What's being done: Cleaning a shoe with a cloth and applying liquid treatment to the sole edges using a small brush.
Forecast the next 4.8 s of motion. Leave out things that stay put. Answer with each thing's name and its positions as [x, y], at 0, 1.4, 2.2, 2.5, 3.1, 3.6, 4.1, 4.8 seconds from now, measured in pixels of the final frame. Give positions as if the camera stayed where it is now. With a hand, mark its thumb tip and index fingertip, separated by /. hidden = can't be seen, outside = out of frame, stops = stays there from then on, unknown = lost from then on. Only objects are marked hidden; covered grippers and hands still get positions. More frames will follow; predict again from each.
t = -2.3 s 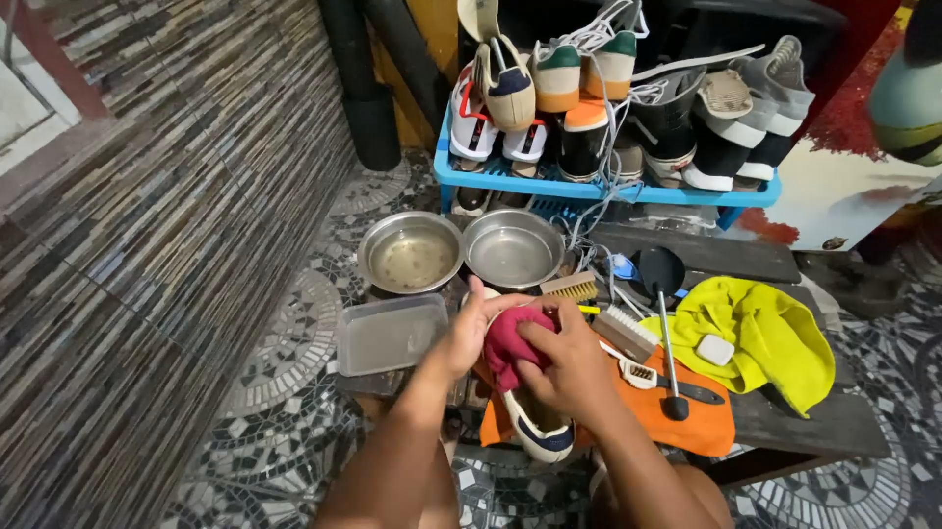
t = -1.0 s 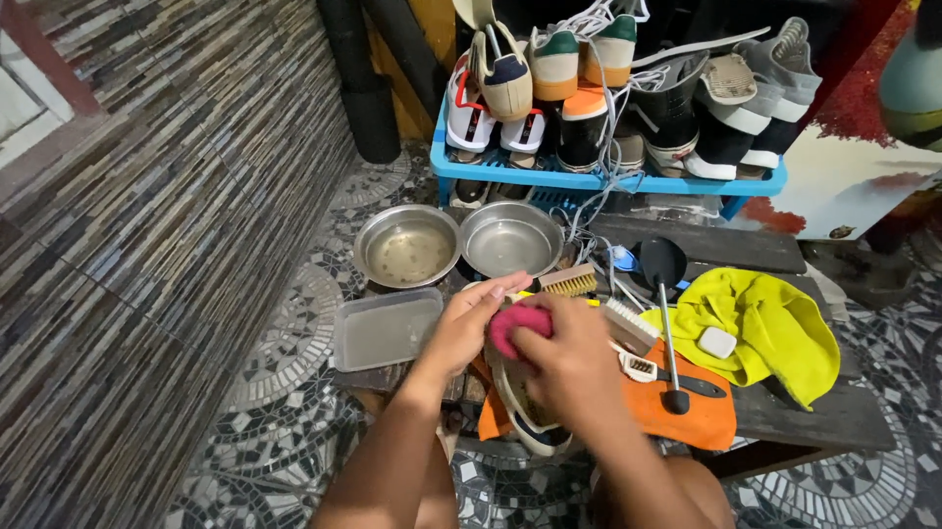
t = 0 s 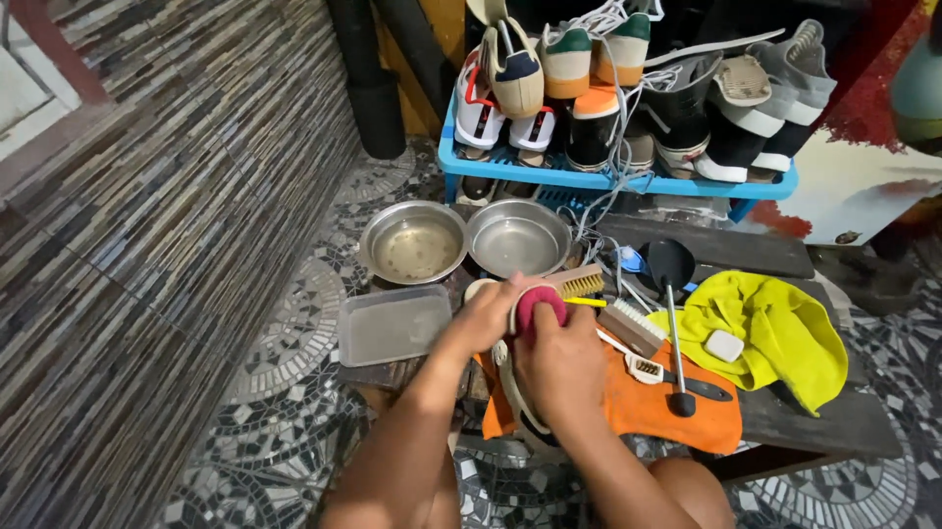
cream sneaker with navy heel: [515, 376] [529, 381] [537, 375] [536, 376] [517, 387] [517, 389] [515, 388] [515, 382]
crimson cloth: [539, 307] [546, 307] [721, 307] [703, 316] [729, 341] stops
left hand: [513, 276]/[551, 292] [534, 337]/[542, 281] [521, 342]/[517, 286] [511, 333]/[502, 288] [506, 325]/[520, 304] [503, 335]/[519, 320] [503, 337]/[518, 312] [503, 308]/[510, 300]
right hand: [528, 339]/[538, 316] [537, 311]/[563, 296] [737, 308]/[743, 294] [712, 310]/[739, 287] [533, 363]/[544, 333] [529, 353]/[527, 317] [547, 342]/[533, 334] [544, 317]/[533, 316]

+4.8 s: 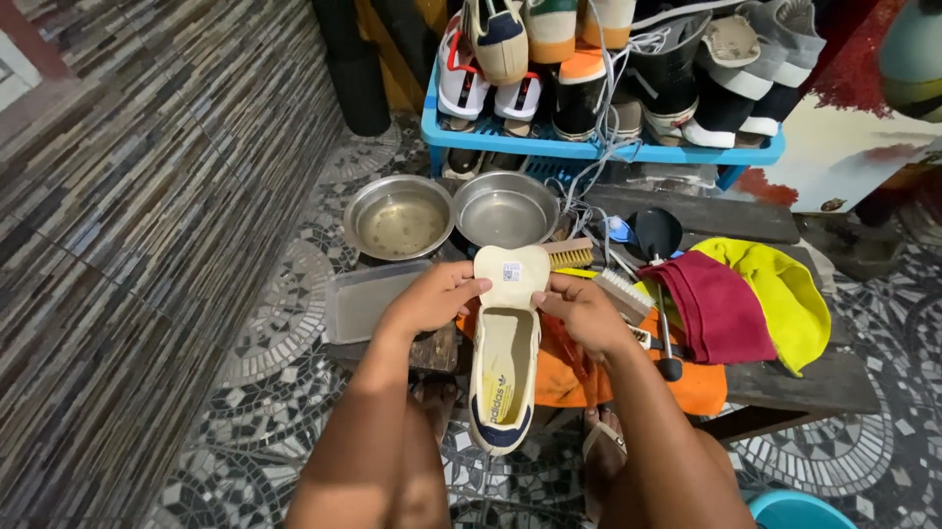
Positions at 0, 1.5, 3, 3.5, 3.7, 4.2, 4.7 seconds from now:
red toothbrush: [574, 366] hidden hidden hidden [578, 294] [536, 213] [523, 211]
left hand: [491, 281]/[498, 274] [484, 280]/[496, 271] [493, 261]/[504, 269] [494, 262]/[505, 265] [492, 263]/[501, 261] [492, 271]/[494, 255] [499, 294]/[500, 260]
right hand: [532, 289]/[522, 289] [531, 312]/[530, 296] [542, 308]/[542, 305] [564, 332]/[571, 331] [586, 306]/[592, 305] [554, 248]/[559, 243] [545, 244]/[548, 238]

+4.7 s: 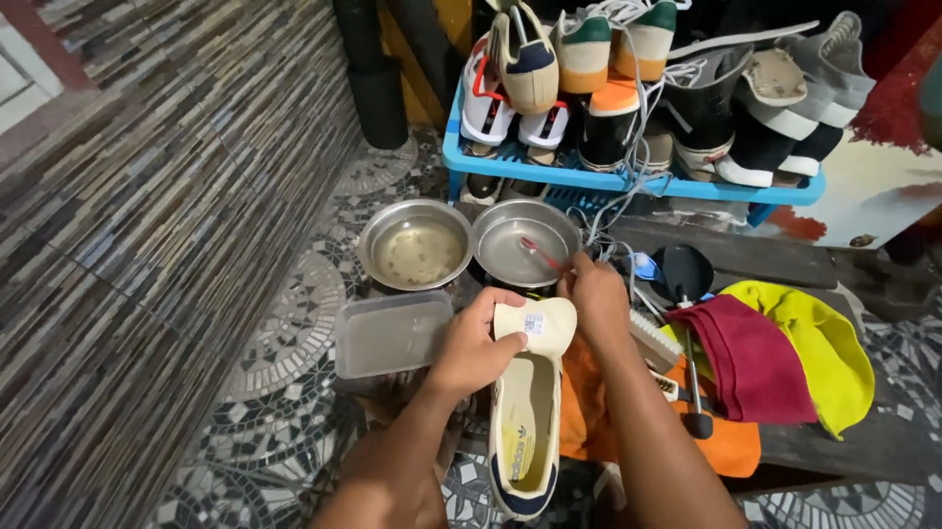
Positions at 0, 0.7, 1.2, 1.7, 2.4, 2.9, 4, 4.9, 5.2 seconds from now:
red toothbrush: [553, 262] [566, 238] [565, 253] [569, 245] [563, 251] [560, 258] [675, 305] [590, 341] [602, 344]
left hand: [519, 340]/[521, 302] [521, 337]/[511, 297] [527, 337]/[517, 307] [526, 336]/[517, 307] [520, 321]/[522, 316] [519, 315]/[524, 313] [520, 312]/[530, 314] [516, 308]/[536, 314] [516, 304]/[535, 311]
right hand: [566, 280]/[570, 274] [583, 262]/[579, 258] [575, 277]/[580, 290] [582, 271]/[577, 286] [577, 279]/[574, 295] [569, 279]/[571, 295] [705, 305]/[702, 293] [589, 335]/[592, 327] [599, 343]/[600, 339]

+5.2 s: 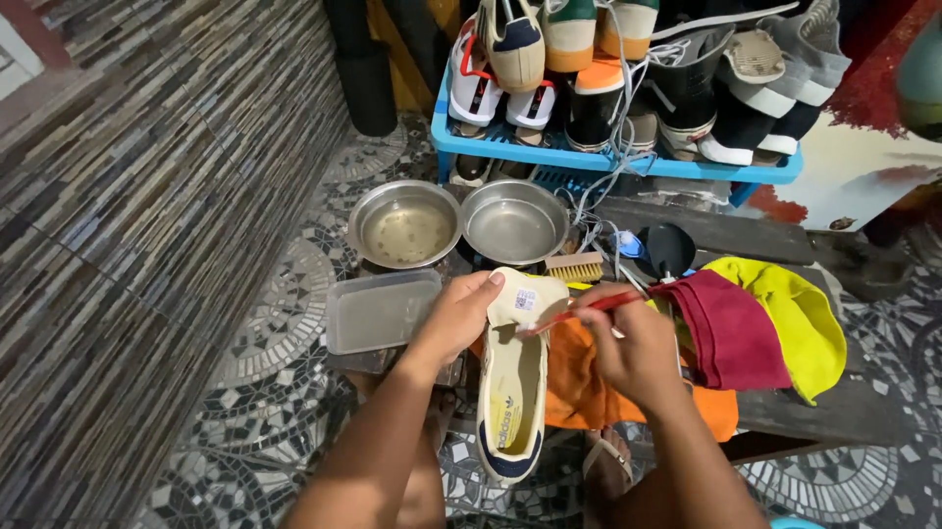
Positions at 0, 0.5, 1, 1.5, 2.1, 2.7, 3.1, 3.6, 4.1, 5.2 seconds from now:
red toothbrush: [584, 309] [606, 307] [607, 296] [568, 312] [574, 277] [580, 286] [553, 297] [580, 290] [531, 342] [574, 301]
right hand: [582, 308]/[582, 304] [604, 305]/[606, 304] [619, 287]/[613, 284] [570, 303]/[569, 303] [591, 266]/[586, 262] [595, 276]/[591, 274] [563, 287]/[558, 283] [590, 282]/[586, 279] [534, 342]/[511, 332] [587, 291]/[583, 285]

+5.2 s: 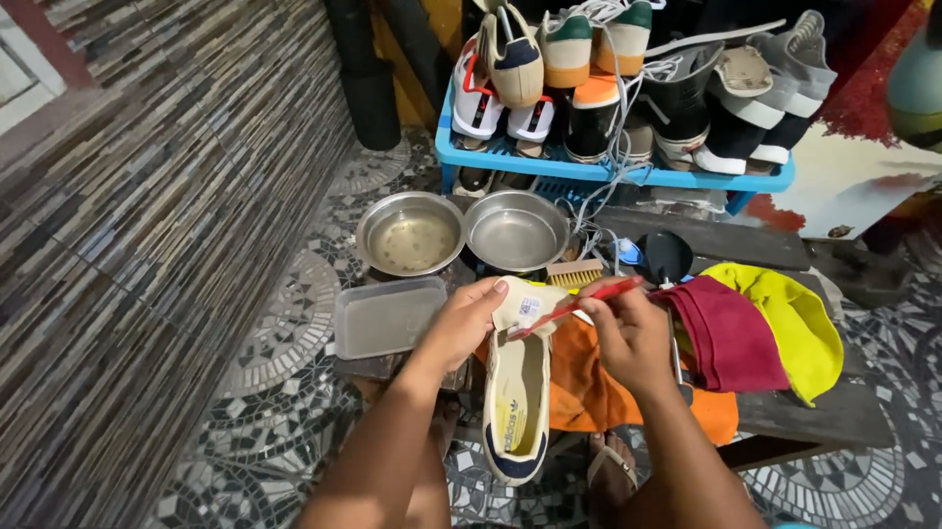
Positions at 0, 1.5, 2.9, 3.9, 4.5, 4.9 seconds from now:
red toothbrush: [574, 306] [598, 305] [618, 290] [576, 281] [577, 272] [563, 277]
left hand: [506, 284]/[520, 279] [502, 281]/[515, 280] [503, 277]/[517, 277] [500, 274]/[519, 287] [493, 257]/[512, 297] [473, 258]/[526, 290]
right hand: [586, 296]/[583, 291] [605, 294]/[605, 287] [635, 275]/[630, 274] [596, 264]/[592, 262] [604, 259]/[599, 254] [584, 261]/[581, 257]

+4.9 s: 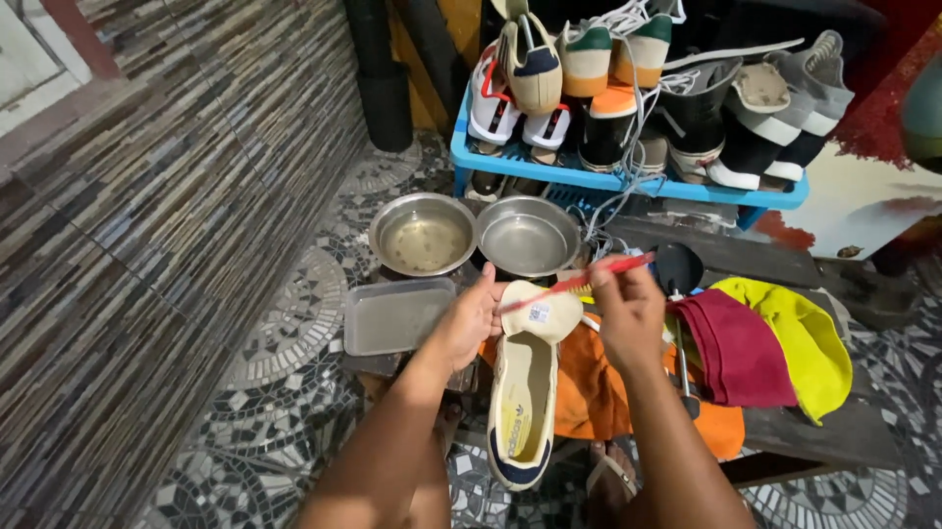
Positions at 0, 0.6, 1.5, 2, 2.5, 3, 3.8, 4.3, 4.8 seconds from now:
red toothbrush: [577, 282] [610, 278] [596, 272] [605, 275] [613, 285] [593, 283] [630, 286] [635, 284] [644, 287]
left hand: [488, 259]/[539, 293] [494, 265]/[537, 289] [487, 264]/[537, 280] [489, 267]/[535, 285] [501, 266]/[542, 281] [497, 269]/[533, 285] [525, 280]/[538, 283] stops
right hand: [598, 267]/[596, 263] [639, 267]/[637, 262] [624, 260]/[619, 260] [635, 260]/[633, 256] [642, 276]/[641, 274] [622, 270]/[619, 269] [662, 275]/[657, 276] [667, 274]/[658, 273] [674, 278]/[667, 276]

